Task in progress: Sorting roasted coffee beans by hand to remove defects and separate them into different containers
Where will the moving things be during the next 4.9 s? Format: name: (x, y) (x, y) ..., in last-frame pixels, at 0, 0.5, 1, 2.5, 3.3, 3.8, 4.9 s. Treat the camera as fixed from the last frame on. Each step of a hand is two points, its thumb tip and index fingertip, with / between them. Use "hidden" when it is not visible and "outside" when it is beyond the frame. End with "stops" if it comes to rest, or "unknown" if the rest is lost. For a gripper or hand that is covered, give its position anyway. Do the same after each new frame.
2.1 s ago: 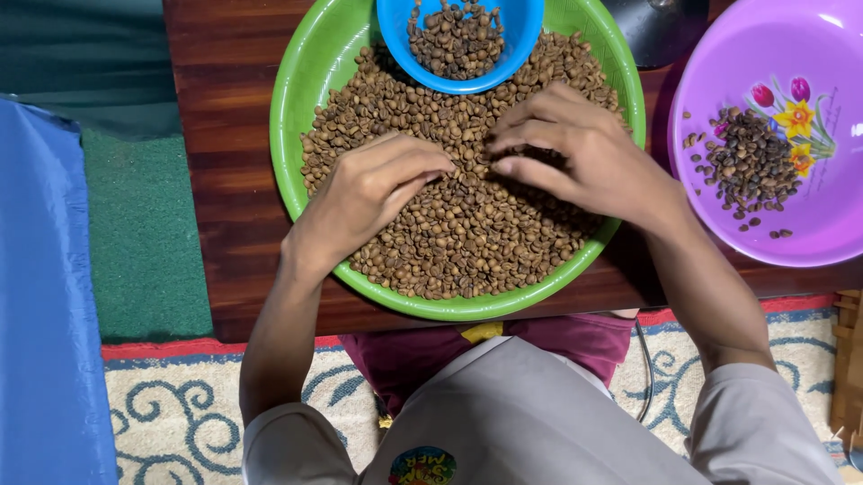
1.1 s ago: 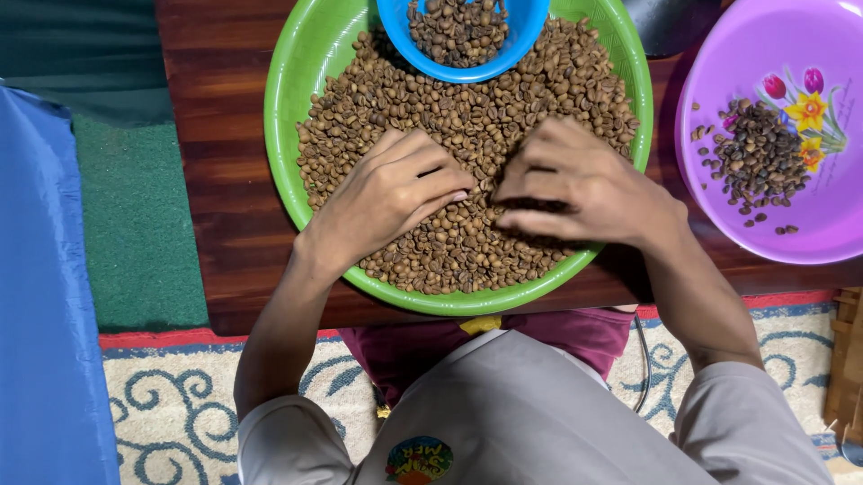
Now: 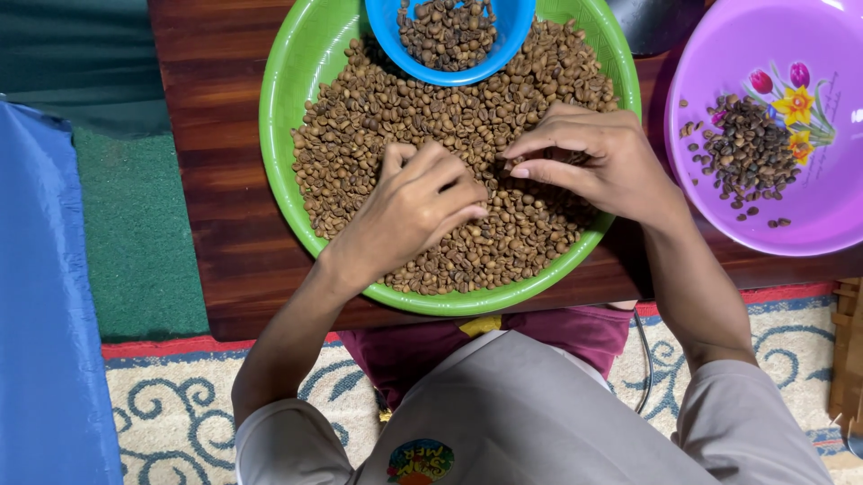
left hand: (484, 213)/(479, 195) (479, 196)/(486, 175) (476, 191)/(480, 180) (438, 185)/(439, 157) (437, 182)/(437, 170) (435, 185)/(434, 175) (446, 172)/(451, 152)
right hand: (515, 174)/(505, 156) (511, 184)/(501, 170) (506, 184)/(504, 174) (455, 193)/(443, 147) (450, 199)/(451, 172) (452, 196)/(458, 174) (499, 143)/(505, 135)

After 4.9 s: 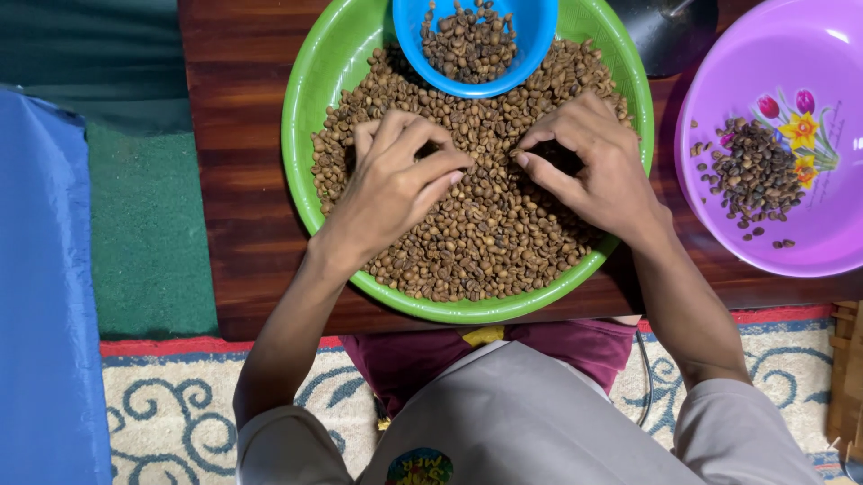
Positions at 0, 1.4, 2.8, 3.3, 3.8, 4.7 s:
left hand: (462, 182)/(469, 162) (466, 99)/(466, 74) (466, 220)/(468, 202) (451, 203)/(473, 165) (440, 244)/(445, 181) (429, 209)/(447, 186)
right hand: (517, 156)/(523, 148) (518, 152)/(519, 141) (498, 205)/(494, 186) (513, 174)/(509, 153) (511, 174)/(503, 166) (534, 164)/(512, 155)

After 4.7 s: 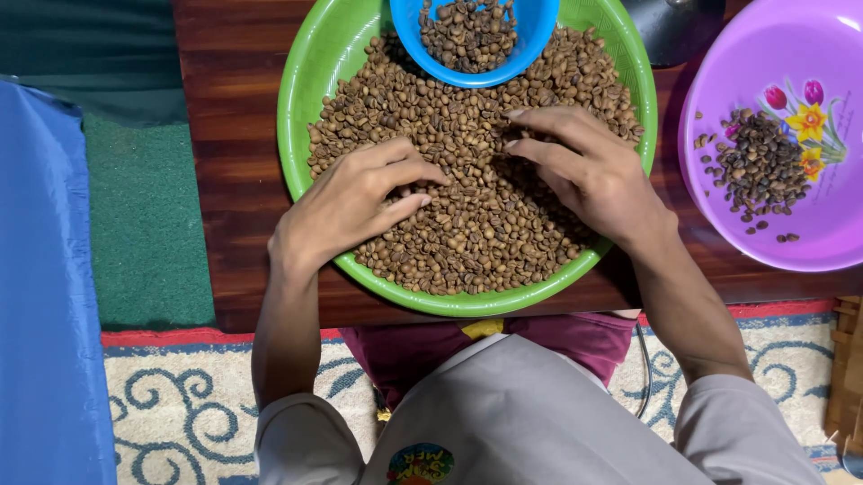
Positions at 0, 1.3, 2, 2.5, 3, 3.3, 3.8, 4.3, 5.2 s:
left hand: (428, 201)/(445, 177) (430, 190)/(461, 164) (413, 168)/(429, 151) (432, 168)/(449, 153) (464, 180)/(469, 158) (463, 188)/(463, 168) (480, 185)/(476, 170) (486, 195)/(481, 178) (487, 192)/(481, 179)
right hand: (534, 155)/(512, 145) (502, 180)/(492, 171) (513, 176)/(504, 175) (519, 171)/(499, 169) (526, 163)/(512, 160) (537, 145)/(535, 149) (537, 147)/(530, 139) (534, 149)/(529, 140) (532, 187)/(543, 155)

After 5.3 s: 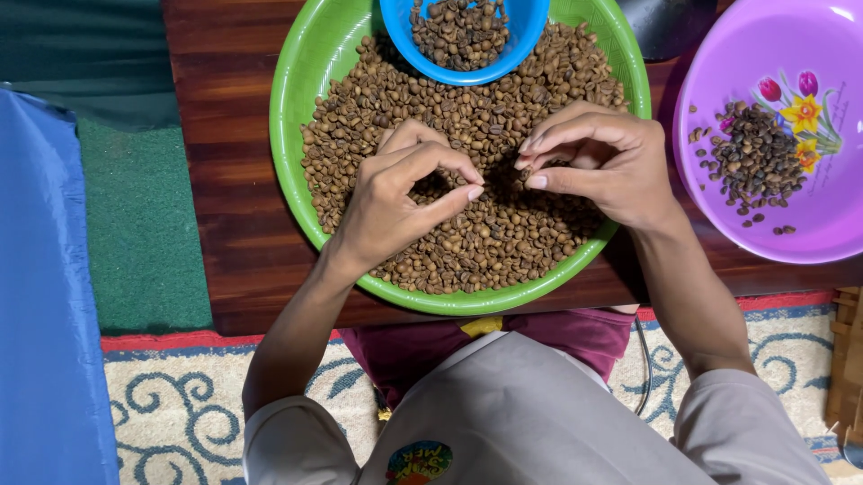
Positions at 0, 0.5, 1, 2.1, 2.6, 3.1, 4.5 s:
left hand: (481, 191)/(474, 175) (412, 134)/(408, 116) (411, 145)/(402, 113) (428, 166)/(439, 146) (443, 177)/(441, 153) (453, 183)/(454, 167) (468, 205)/(459, 184)
right hand: (527, 183)/(534, 153) (557, 100)/(540, 98) (521, 88)/(497, 68) (494, 149)/(473, 129) (489, 175)/(471, 155) (499, 177)/(486, 155) (518, 194)/(517, 173)

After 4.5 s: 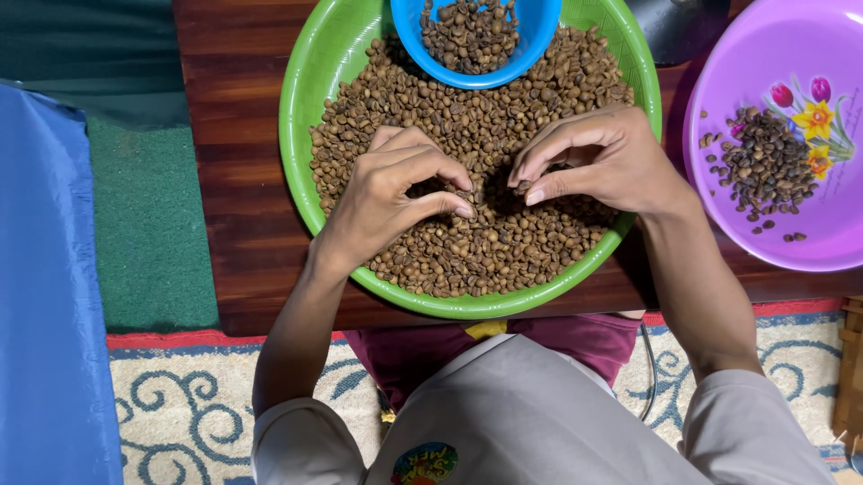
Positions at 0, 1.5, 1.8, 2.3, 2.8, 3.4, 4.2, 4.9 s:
left hand: (475, 211)/(467, 190) (461, 177)/(474, 169) (462, 178)/(475, 170) (462, 189)/(470, 169) (461, 189)/(472, 169) (461, 189)/(470, 170) (458, 180)/(473, 167) (456, 179)/(472, 166)
right hand: (526, 200)/(525, 179) (505, 203)/(515, 186) (506, 217)/(517, 199) (514, 169)/(491, 138) (505, 207)/(515, 197) (501, 253)/(496, 231) (512, 156)/(494, 145) (517, 161)/(499, 150)

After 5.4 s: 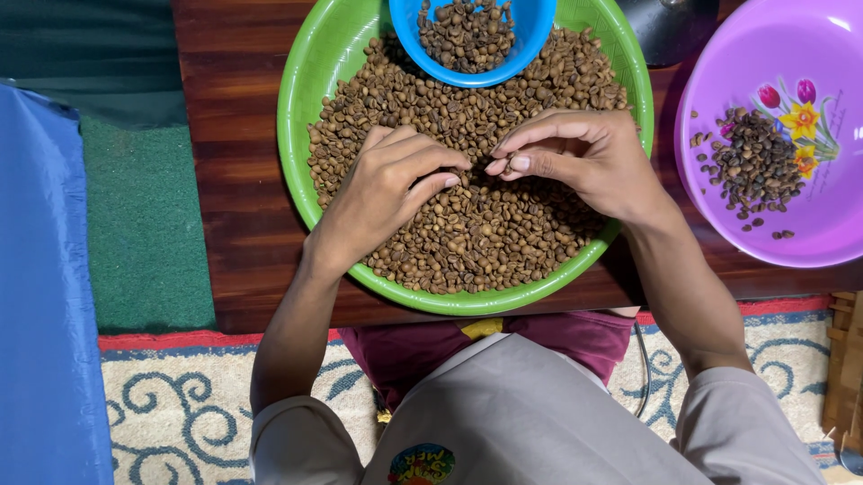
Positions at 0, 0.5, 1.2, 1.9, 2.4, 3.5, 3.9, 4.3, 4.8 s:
left hand: (455, 176)/(470, 163) (457, 175)/(472, 164) (455, 176)/(471, 163) (457, 178)/(470, 164) (461, 178)/(468, 162) (400, 165)/(390, 144) (431, 196)/(432, 160) (415, 151)/(437, 120) (406, 163)/(445, 143)
right hand: (511, 164)/(499, 150) (510, 166)/(501, 147) (509, 147)/(493, 141) (515, 152)/(495, 129) (511, 156)/(502, 136) (480, 114)/(468, 112) (482, 181)/(461, 166) (512, 146)/(499, 136) (482, 195)/(462, 192)

